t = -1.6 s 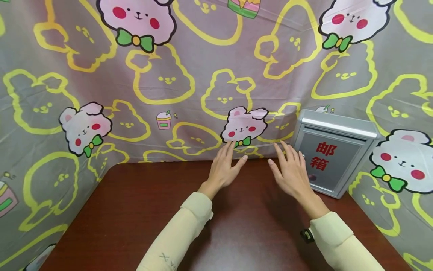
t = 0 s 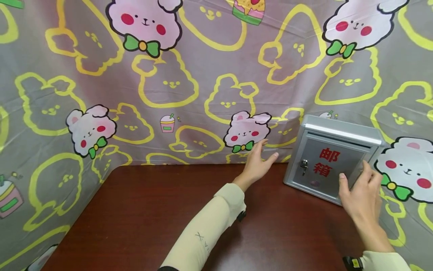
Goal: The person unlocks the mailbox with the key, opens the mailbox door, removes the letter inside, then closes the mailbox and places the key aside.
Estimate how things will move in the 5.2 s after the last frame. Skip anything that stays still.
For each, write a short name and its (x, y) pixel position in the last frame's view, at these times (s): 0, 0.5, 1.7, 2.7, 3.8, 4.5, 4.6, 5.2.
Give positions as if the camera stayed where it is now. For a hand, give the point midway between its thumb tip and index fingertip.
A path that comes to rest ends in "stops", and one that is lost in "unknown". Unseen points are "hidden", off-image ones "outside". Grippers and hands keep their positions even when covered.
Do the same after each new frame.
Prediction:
silver metal mailbox: (329, 160) (329, 160) (329, 159) (329, 158) (324, 151) (301, 143) (297, 143) (277, 140)
bunch of small keys: (303, 166) (303, 166) (303, 166) (303, 166) (296, 159) (275, 154) (272, 153) (254, 152)
left hand: (273, 147) (284, 144) (299, 142) (301, 143) (292, 137) (269, 131) (265, 130) (246, 129)
right hand: (356, 168) (365, 171) (356, 171) (353, 171) (347, 165) (324, 156) (319, 154) (298, 149)

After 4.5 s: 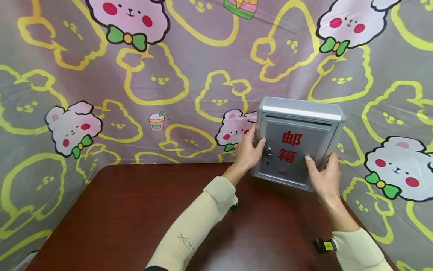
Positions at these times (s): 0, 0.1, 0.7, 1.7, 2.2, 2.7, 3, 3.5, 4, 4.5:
silver metal mailbox: (294, 143) (290, 142) (270, 140) (238, 139) (222, 142) (215, 145) (215, 148) (214, 150) stops
bunch of small keys: (268, 154) (265, 153) (246, 152) (219, 154) (204, 156) (199, 160) (198, 162) (198, 165) stops
left hand: (261, 130) (257, 129) (239, 128) (209, 130) (193, 135) (187, 139) (186, 142) (185, 145) (185, 147) (185, 149)
right hand: (316, 155) (312, 154) (291, 148) (260, 144) (244, 145) (238, 148) (236, 150) (235, 152) (234, 155) (234, 158)

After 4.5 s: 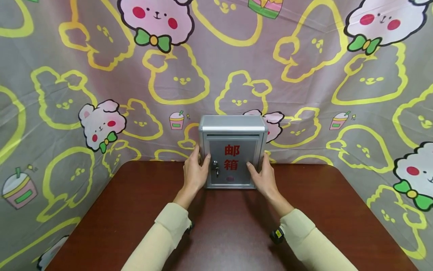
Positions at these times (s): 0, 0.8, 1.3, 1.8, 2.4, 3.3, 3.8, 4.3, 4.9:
left hand: (204, 147) (205, 148) (205, 148) (202, 148) (194, 129) (210, 115) stops
right hand: (252, 158) (253, 158) (254, 158) (258, 163) (247, 169) (213, 168) (214, 170) stops

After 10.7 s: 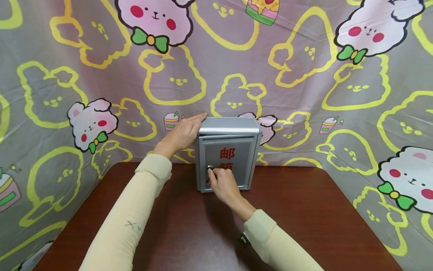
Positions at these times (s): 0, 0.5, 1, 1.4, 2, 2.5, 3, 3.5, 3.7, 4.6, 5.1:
bunch of small keys: (209, 170) (210, 173) (211, 175) (212, 177) (213, 180) (215, 182) (218, 185) (221, 189) (222, 190) (228, 196) (232, 199)
right hand: (208, 176) (209, 179) (210, 181) (210, 182) (213, 186) (215, 188) (220, 192) (222, 195) (223, 195) (229, 199) (233, 200)

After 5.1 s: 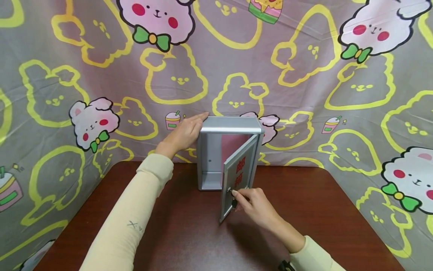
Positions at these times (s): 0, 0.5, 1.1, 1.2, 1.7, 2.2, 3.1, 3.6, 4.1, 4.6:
bunch of small keys: (233, 199) (238, 202) (242, 204) (243, 204) (248, 205) (253, 206) (260, 208) (263, 208) (265, 209) (269, 208)
right hand: (235, 200) (238, 202) (241, 203) (241, 203) (244, 203) (249, 205) (256, 206) (259, 206) (262, 206) (264, 206)

